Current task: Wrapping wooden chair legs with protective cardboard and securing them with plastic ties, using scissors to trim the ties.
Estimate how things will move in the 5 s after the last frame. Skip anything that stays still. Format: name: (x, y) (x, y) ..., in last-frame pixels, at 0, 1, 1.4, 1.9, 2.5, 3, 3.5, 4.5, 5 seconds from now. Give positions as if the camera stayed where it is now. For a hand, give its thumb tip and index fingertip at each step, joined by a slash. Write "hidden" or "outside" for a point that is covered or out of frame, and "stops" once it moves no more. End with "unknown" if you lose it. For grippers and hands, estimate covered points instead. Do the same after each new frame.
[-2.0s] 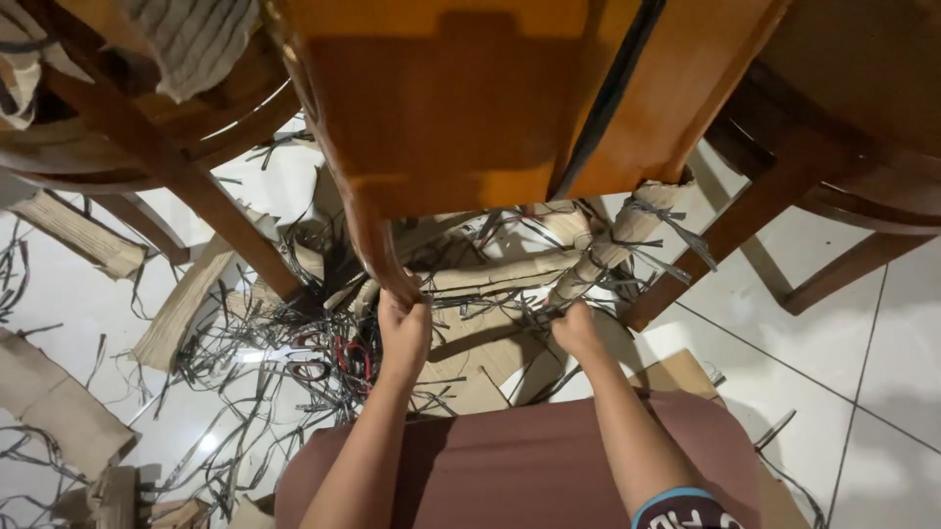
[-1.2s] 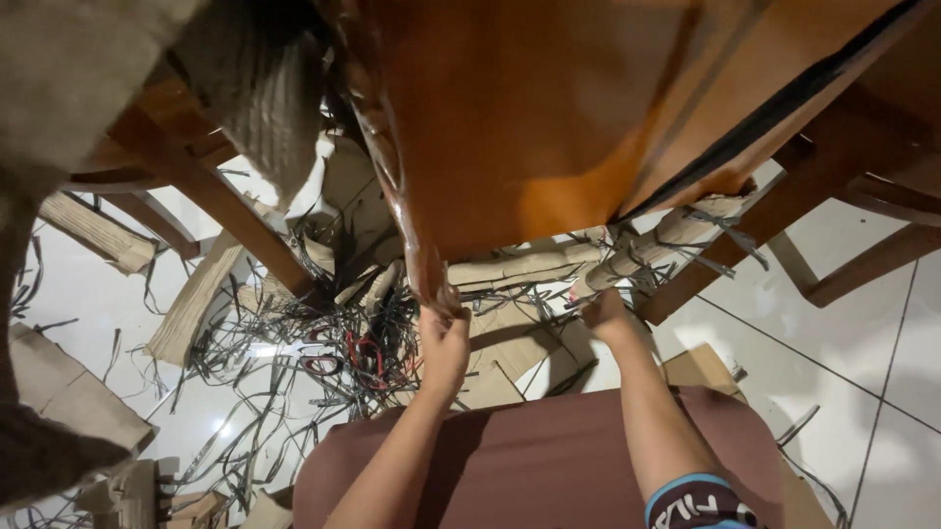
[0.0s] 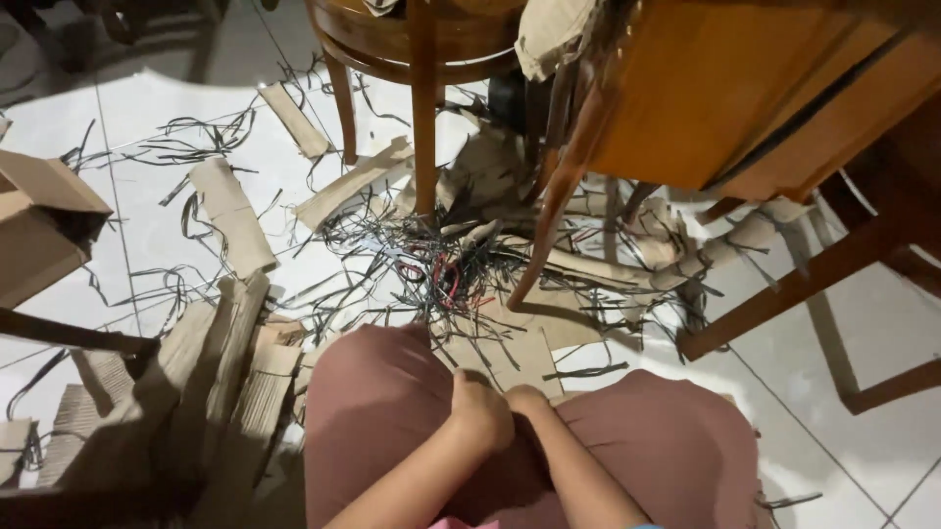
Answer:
folded corrugated cardboard strip: (475, 237) (475, 237) (479, 245) (463, 223) (411, 259) (452, 227) (478, 168) (408, 242) (363, 225)
left hand: (509, 419)/(493, 404) (507, 347)/(497, 358) (498, 325)/(480, 320) (467, 252)/(464, 243) (423, 269)/(422, 279) (439, 286)/(443, 285) (451, 278)/(456, 275) (434, 225)/(437, 211) (391, 238)/(401, 222)
right hand: (503, 415)/(511, 412) (497, 285)/(501, 268) (475, 266)/(474, 247) (472, 211)/(464, 192) (475, 273)/(474, 262) (489, 227)/(473, 225) (474, 219)/(472, 206) (479, 302)/(474, 303) (485, 291)/(483, 280)

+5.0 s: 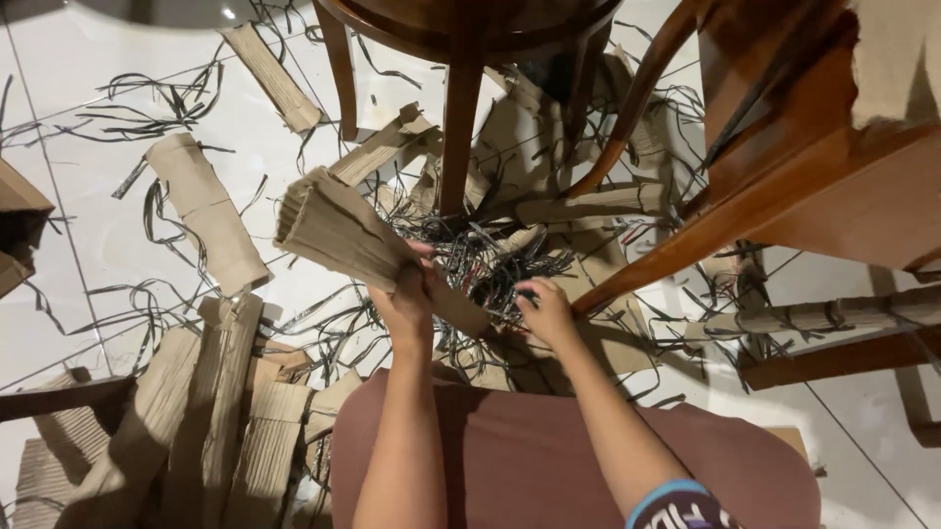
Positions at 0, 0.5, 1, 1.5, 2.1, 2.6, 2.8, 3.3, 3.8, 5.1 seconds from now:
wooden chair with cardboard-covered back: (816, 154) (816, 154) (816, 154) (816, 154) (816, 154) (865, 159) (791, 143) (780, 131) (929, 154) (931, 145)
folded corrugated cardboard strip: (379, 253) (426, 245) (561, 270) (641, 278) (663, 281) (609, 286) (603, 289) (565, 272) (602, 281) (589, 259)
black plastic tie: (522, 295) (535, 281) (596, 297) (660, 314) hidden hidden hidden hidden hidden hidden
left hand: (419, 272)/(432, 251) (467, 268)/(469, 224) (616, 335)/(622, 284) (655, 293)/(616, 246) (644, 286)/(627, 280) (606, 287)/(592, 273) (607, 283)/(587, 268) (564, 263)/(545, 258) (604, 260)/(591, 260) (602, 211)/(616, 208)
right hand: (518, 302)/(515, 288) (552, 291)/(549, 272) (580, 346)/(576, 311) (645, 309)/(651, 314) (701, 295)/(717, 268) (843, 332)/(883, 347) (796, 323)/(801, 317) (781, 330)/(771, 363) (734, 381)/(708, 381) (619, 244)/(629, 209)

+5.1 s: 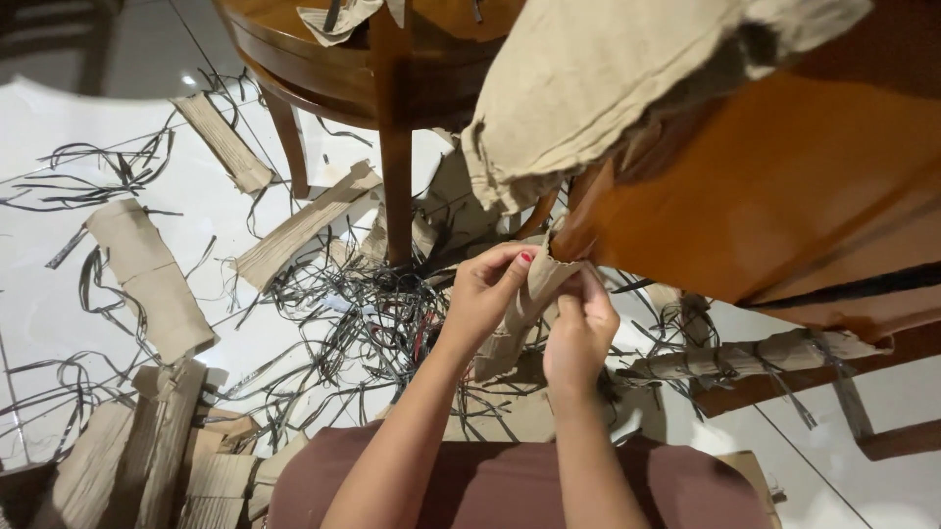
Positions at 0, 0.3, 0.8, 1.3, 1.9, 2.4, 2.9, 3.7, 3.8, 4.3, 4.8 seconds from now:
folded corrugated cardboard strip: (526, 301) (523, 302) (525, 296) (519, 298) (515, 296) (523, 291) (513, 309) (536, 277) stops
black plastic tie: hidden hidden hidden (609, 288) (577, 281) (517, 241) (510, 271) (570, 296) (574, 301) (565, 306) (574, 303)
left hand: (532, 256)/(545, 252) (530, 250)/(540, 244) (539, 252)/(547, 234) (537, 251)/(543, 243) (531, 244)/(539, 241) (531, 242)/(537, 247) (467, 249)/(473, 261) (563, 312)/(567, 302) (560, 317)/(568, 305) (561, 295)/(566, 329) (566, 301)/(582, 306)
right hand: (554, 285)/(560, 252) (560, 281)/(561, 263) (581, 265)/(581, 260) (622, 305)/(628, 293) (546, 283)/(550, 279) (527, 259)/(549, 282) (526, 261)/(549, 285) (572, 294)/(579, 292) (584, 310)/(578, 306) (543, 341)/(538, 338) (592, 312)/(569, 303)

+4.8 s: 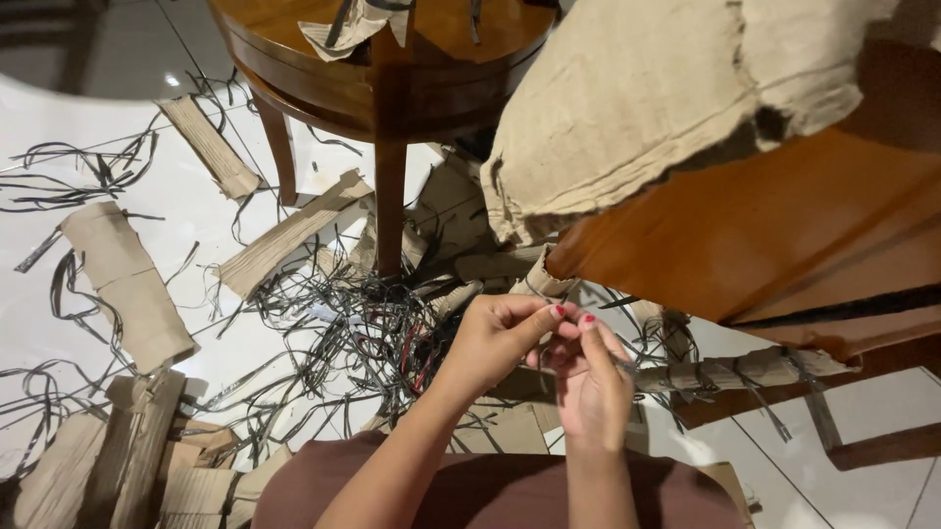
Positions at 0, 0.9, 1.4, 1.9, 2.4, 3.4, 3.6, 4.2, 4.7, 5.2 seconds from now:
black plastic tie: (568, 314) (552, 303) (558, 307) (563, 318) (545, 291) (562, 302) stops
left hand: (561, 312)/(576, 317) (552, 324)/(548, 340) (554, 330)/(559, 332) (531, 303)/(540, 330) (485, 273)/(501, 305) (560, 308)/(562, 302) (554, 311)/(557, 304) (554, 314)/(565, 304) (558, 320)/(562, 301) (553, 312)/(549, 314)
right hand: (585, 323)/(562, 314) (551, 320)/(553, 312) (572, 315)/(578, 309) (595, 338)/(594, 345) (581, 308)/(585, 315) (564, 311)/(574, 306) (563, 333)/(556, 336) (552, 343)/(550, 333) (560, 308)/(566, 298) (565, 314)/(566, 298)

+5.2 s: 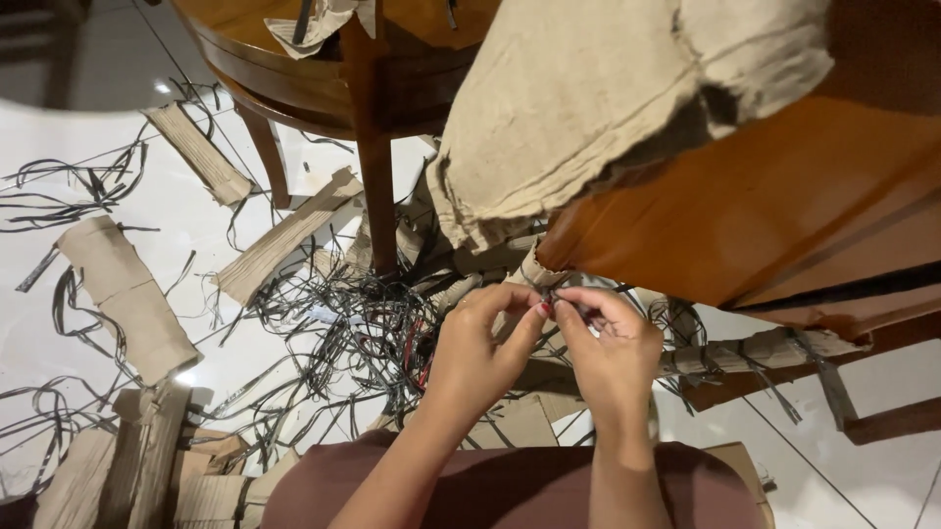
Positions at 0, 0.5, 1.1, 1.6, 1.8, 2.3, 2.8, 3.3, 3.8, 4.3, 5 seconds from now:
black plastic tie: hidden hidden hidden hidden hidden hidden (402, 336) (446, 364) (573, 315) (535, 308) (544, 297)
left hand: (545, 308)/(541, 310) (541, 312)/(544, 309) (532, 309)/(552, 303) (517, 294)/(518, 282) (439, 291)/(463, 262) (334, 379)/(352, 379) (376, 383)/(382, 388) (394, 375)/(414, 386) (504, 292)/(520, 288) (516, 290)/(508, 279) (521, 285)/(523, 273)
right hand: (559, 308)/(559, 291) (557, 302)/(563, 288) (562, 302)/(567, 292) (603, 291)/(594, 301) (572, 327)/(575, 322) (425, 435)/(420, 423) (415, 336)/(419, 313) (517, 376)/(499, 364) (608, 334)/(598, 323) (546, 318)/(561, 297) (557, 292)/(555, 304)

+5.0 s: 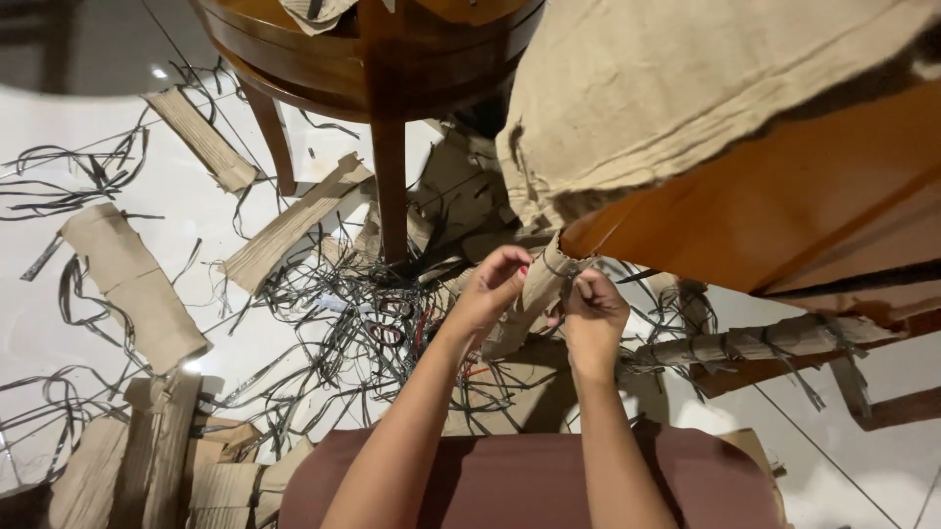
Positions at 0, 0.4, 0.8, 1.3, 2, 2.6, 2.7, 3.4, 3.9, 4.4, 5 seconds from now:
black plastic tie: (556, 285) (561, 281) (536, 287) (525, 319) (541, 336) (569, 371) (570, 366) (544, 332) stops
left hand: (533, 273)/(535, 261) (531, 272)/(535, 262) (526, 272)/(494, 255) (495, 342)/(508, 352) (557, 407)/(566, 400) (529, 355)/(553, 331) (537, 333)/(549, 325) (554, 352)/(552, 320) (538, 330)/(540, 331) (534, 359)/(541, 364) (529, 369)/(530, 363)
right hand: (568, 280)/(567, 293) (583, 276)/(573, 287) (554, 265)/(528, 297) (572, 287)/(549, 283) (553, 360)/(539, 346) (554, 346)/(540, 356) (561, 336)/(543, 350) (517, 356)/(511, 365) (549, 343)/(549, 320) (544, 336)/(537, 306) (549, 337)/(557, 309)

